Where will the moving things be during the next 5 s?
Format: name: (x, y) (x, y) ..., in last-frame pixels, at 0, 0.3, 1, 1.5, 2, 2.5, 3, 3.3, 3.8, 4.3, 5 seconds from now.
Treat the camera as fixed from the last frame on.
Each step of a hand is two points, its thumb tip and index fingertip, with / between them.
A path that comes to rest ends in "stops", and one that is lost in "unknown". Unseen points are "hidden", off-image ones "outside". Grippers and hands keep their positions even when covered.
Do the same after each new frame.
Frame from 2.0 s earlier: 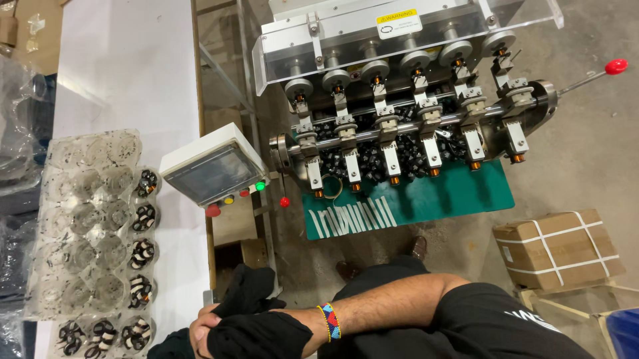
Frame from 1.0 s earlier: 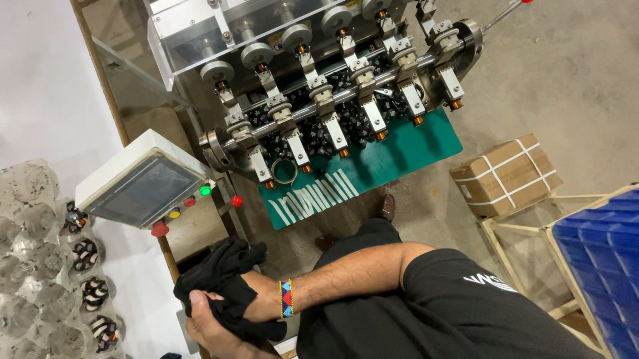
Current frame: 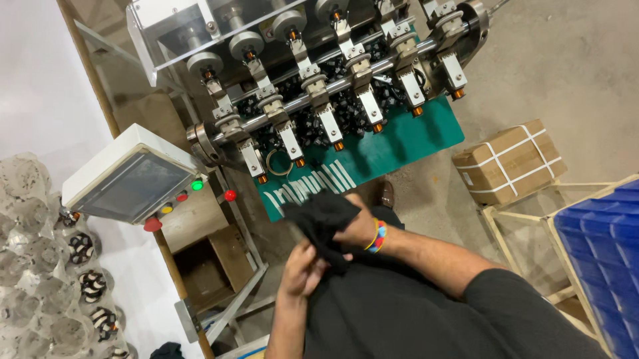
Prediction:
black cloth: (323, 221) (435, 139) (427, 135) (385, 158) (396, 153) (397, 148) (362, 203) (346, 194) (310, 227) (312, 238) (282, 265)
left hand: (310, 251)/(324, 236) (313, 204)/(314, 202) (316, 159)/(312, 155) (320, 180)/(319, 179) (328, 251)/(327, 253) (338, 246)/(336, 248) (336, 202)/(346, 188) (342, 196)/(312, 189) (314, 228)/(309, 222) (311, 244)/(282, 237) (272, 278)/(262, 279)
right hand: (323, 233)/(310, 211) (428, 138)/(445, 123) (404, 145)/(396, 134) (368, 171)/(347, 163) (399, 150)/(371, 148) (405, 163)/(379, 164) (369, 173)/(352, 158) (350, 206)/(332, 192) (319, 235)/(313, 242) (328, 235)/(312, 236) (285, 241)/(277, 283)

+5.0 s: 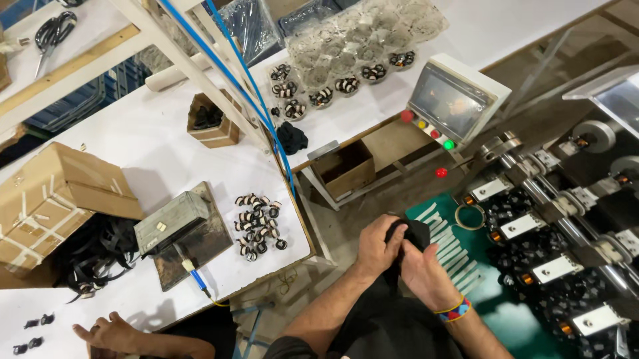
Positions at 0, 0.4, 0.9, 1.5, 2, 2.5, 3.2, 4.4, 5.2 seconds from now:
black cloth: (411, 237) (235, 140) hidden hidden hidden hidden hidden hidden hidden
black-handled scissors: outside outside outside outside outside outside outside outside (614, 202)
left hand: (406, 229)/(401, 222) (205, 128)/(199, 132) unknown
right hand: (435, 240)/(386, 234) (365, 250)/(361, 220) (441, 330)/(454, 333) outside outside outside outside (632, 285)/outside (581, 239)/(618, 233)

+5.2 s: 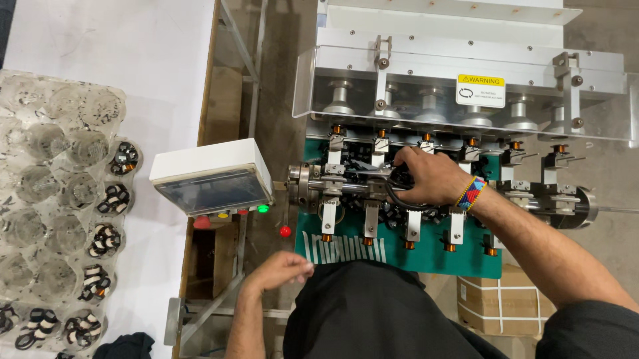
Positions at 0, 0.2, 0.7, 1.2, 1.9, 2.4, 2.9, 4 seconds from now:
black-handled scissors: (389, 179) (391, 175) (378, 193) (449, 294) hidden hidden hidden hidden
left hand: (310, 264)/(308, 273) (311, 202)/(313, 201) (333, 146)/(327, 148) (325, 149)/(323, 149) (441, 170)/(432, 164) (471, 157)/(465, 160) (516, 155)/(506, 155) (548, 167)/(536, 169)
right hand: (394, 195)/(401, 164) (392, 194)/(403, 161) (391, 210)/(393, 185) (447, 289)/(447, 282) (455, 229)/(454, 220) (472, 290)/(471, 285) (479, 301)/(476, 294) (484, 307)/(481, 302)

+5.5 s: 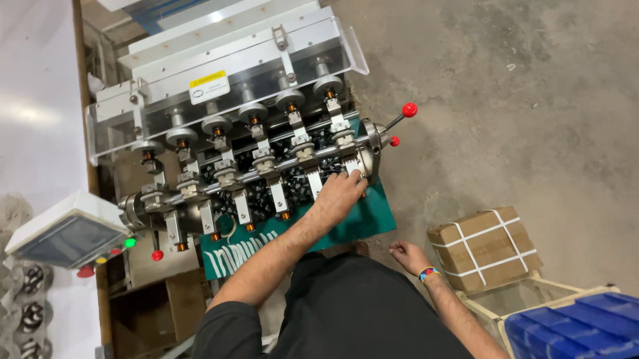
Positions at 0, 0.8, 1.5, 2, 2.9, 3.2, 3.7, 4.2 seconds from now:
copper coil on black bobbin: hidden (364, 193) (259, 259) (257, 275) (252, 290) (238, 280) (245, 275) (240, 291)
white tape strip: hidden (275, 248) (275, 248) (275, 248) (275, 248) (253, 286) (257, 284) (242, 291)
left hand: (356, 195)/(360, 187) (351, 227)/(348, 226) (265, 267)/(265, 249) (265, 284)/(271, 268) (256, 297)/(251, 284) (248, 287)/(238, 270) (246, 281)/(245, 266) (235, 291)/(249, 285)
right hand: (385, 246)/(387, 242) (366, 189)/(360, 201) (280, 250)/(280, 274) (271, 272)/(274, 274) (264, 237)/(268, 233) (257, 282)/(254, 277) (260, 285)/(265, 275) (248, 286)/(245, 280)

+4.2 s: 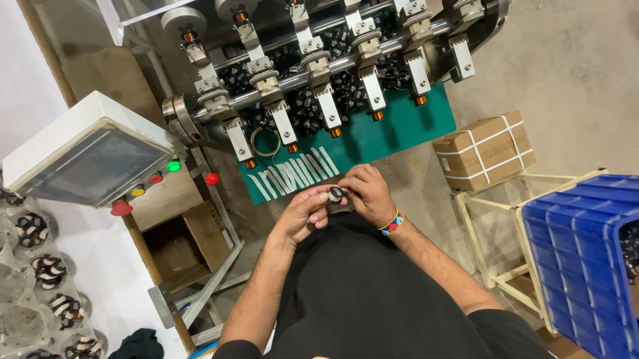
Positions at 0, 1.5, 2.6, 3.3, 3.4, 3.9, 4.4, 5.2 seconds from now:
copper coil on black bobbin: (336, 194) (422, 113) (417, 104) stops
copper coil on black bobbin: (420, 100) hidden (369, 172) (337, 167) (338, 166) (313, 194) (316, 180) (327, 186)
white tape strip: (329, 161) (329, 161) (329, 161) (329, 161) (329, 161) (329, 161) (322, 182) (324, 188)
left hand: (324, 196)/(335, 189) (424, 74)/(418, 75) (364, 182)/(362, 162) (336, 177)/(331, 160) (336, 174)/(330, 159) (317, 201)/(304, 191) (321, 189)/(307, 172) (315, 189)/(323, 178)
right hand: (343, 188)/(341, 182) (415, 118)/(414, 104) (367, 160)/(376, 181) (344, 189)/(344, 195) (342, 190)/(340, 197) (315, 149)/(313, 141) (333, 188)/(327, 176) (336, 182)/(336, 179)

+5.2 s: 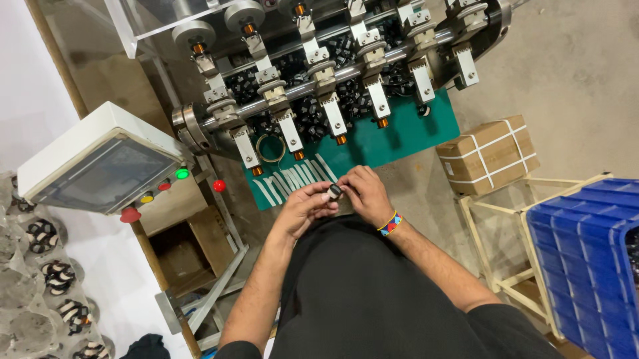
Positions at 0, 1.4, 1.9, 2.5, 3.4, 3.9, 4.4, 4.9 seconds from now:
copper coil on black bobbin: (334, 191) (405, 127) (414, 119) stops
copper coil on black bobbin: (382, 123) (382, 123) (382, 123) (339, 175) (331, 170) (313, 211) (326, 185) (324, 188)
white tape strip: (326, 167) (326, 167) (326, 167) (326, 167) (326, 167) (326, 167) (332, 184) (333, 186)
left hand: (322, 194)/(330, 184) (380, 100)/(374, 97) (373, 144)/(373, 149) (338, 185)/(335, 167) (332, 178)/(322, 166) (315, 218)/(303, 210) (331, 195)/(320, 170) (330, 192)/(326, 175)
right hand: (343, 188)/(343, 185) (399, 133)/(401, 119) (376, 129)/(366, 130) (348, 166)/(353, 193) (346, 193)/(347, 201) (309, 153)/(305, 148) (337, 188)/(331, 176) (346, 206)/(344, 202)

